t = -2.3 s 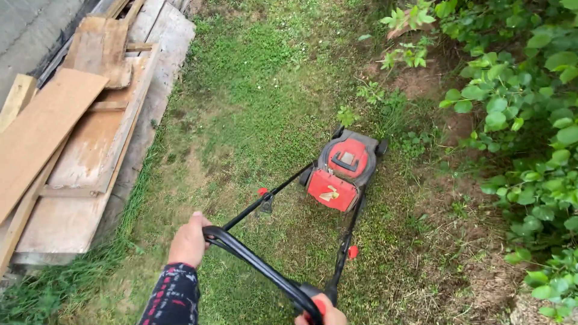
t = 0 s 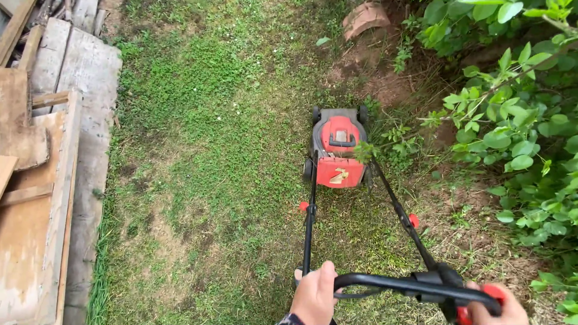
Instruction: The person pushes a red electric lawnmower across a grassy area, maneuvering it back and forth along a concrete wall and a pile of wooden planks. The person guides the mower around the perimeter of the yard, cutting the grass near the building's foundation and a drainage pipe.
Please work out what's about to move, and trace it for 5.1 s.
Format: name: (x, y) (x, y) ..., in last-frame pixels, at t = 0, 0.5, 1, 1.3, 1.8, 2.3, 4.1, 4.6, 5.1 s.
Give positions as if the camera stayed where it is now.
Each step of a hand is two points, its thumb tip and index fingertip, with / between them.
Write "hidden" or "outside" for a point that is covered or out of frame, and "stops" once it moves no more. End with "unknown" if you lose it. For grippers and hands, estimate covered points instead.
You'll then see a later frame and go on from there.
red electric lawnmower: (340, 153) (334, 109) (328, 70) (326, 65) (323, 89) (305, 161) outside outside (280, 273)
left hand: (329, 261)/(342, 294) (327, 162)/(340, 188) (324, 94)/(330, 115) (309, 84)/(317, 110) (290, 129)/(298, 155) (240, 248)/(248, 265) outside outside outside

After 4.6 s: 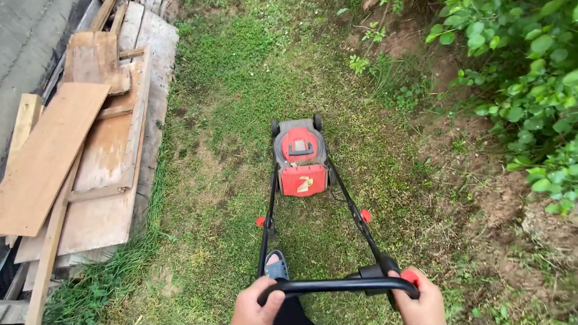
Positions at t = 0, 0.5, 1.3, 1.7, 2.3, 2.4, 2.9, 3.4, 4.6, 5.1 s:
red electric lawnmower: (302, 161) (282, 87) (279, 18) outside outside outside (263, 23) (236, 74) (265, 223) (254, 202)
left hand: (279, 292)/(279, 292) (227, 149)/(227, 163) (241, 37)/(240, 59) (255, 6)/(253, 27) outside/(256, 16) outside/(254, 20) (233, 47)/(231, 71) (190, 101)/(192, 125) outside outside
right hand: (391, 277)/(400, 291) (319, 168)/(323, 172) (310, 54)/(315, 60) (319, 22)/(322, 25) (316, 6)/(319, 8) (313, 10)/(315, 11) (301, 65)/(305, 70) (278, 130)/(284, 132) outside (362, 302)/(368, 309)

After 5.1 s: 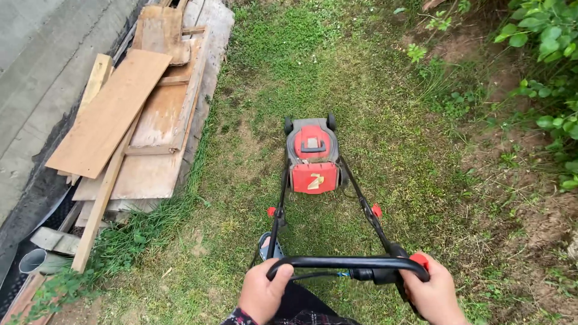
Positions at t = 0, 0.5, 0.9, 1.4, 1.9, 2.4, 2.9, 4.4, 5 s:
red electric lawnmower: (312, 159) (299, 82) (292, 41) (296, 2) outside outside outside (250, 150) (240, 115)
left hand: (290, 267)/(290, 276) (261, 145)/(259, 163) (267, 75)/(267, 95) (273, 15)/(270, 38) outside/(277, 5) outside/(272, 3) (244, 9)/(242, 32) (181, 253)/(187, 266) (229, 192)/(235, 213)
right hand: (402, 268)/(408, 275) (351, 164)/(356, 167) (343, 93)/(345, 98) (337, 26)/(338, 33) outside outside (302, 28)/(304, 32) (285, 258)/(289, 264) (330, 180)/(333, 185)

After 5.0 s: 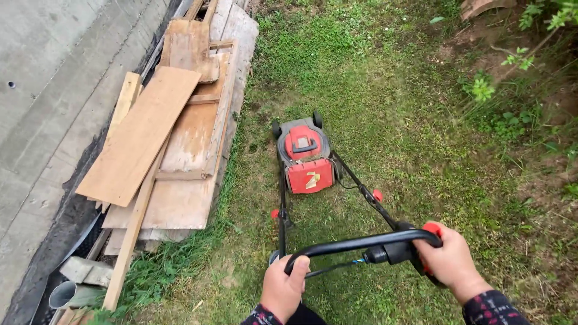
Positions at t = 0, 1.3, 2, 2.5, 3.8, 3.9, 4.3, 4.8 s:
red electric lawnmower: (306, 158) (280, 75) (303, 164) (293, 133) (258, 14) (256, 8) outside outside
left hand: (304, 258)/(307, 277) (255, 117)/(257, 142) (306, 270)/(309, 291) (308, 213)/(314, 235) (203, 55)/(209, 77) (201, 47)/(206, 68) (195, 26)/(198, 45) (203, 2)/(204, 20)
right hand: (415, 238)/(419, 244) (334, 119)/(338, 124) (407, 242)/(408, 238) (403, 184)/(406, 189) (271, 51)/(272, 55) (268, 44)/(269, 48) (257, 24)/(258, 28) (257, 1)/(257, 6)

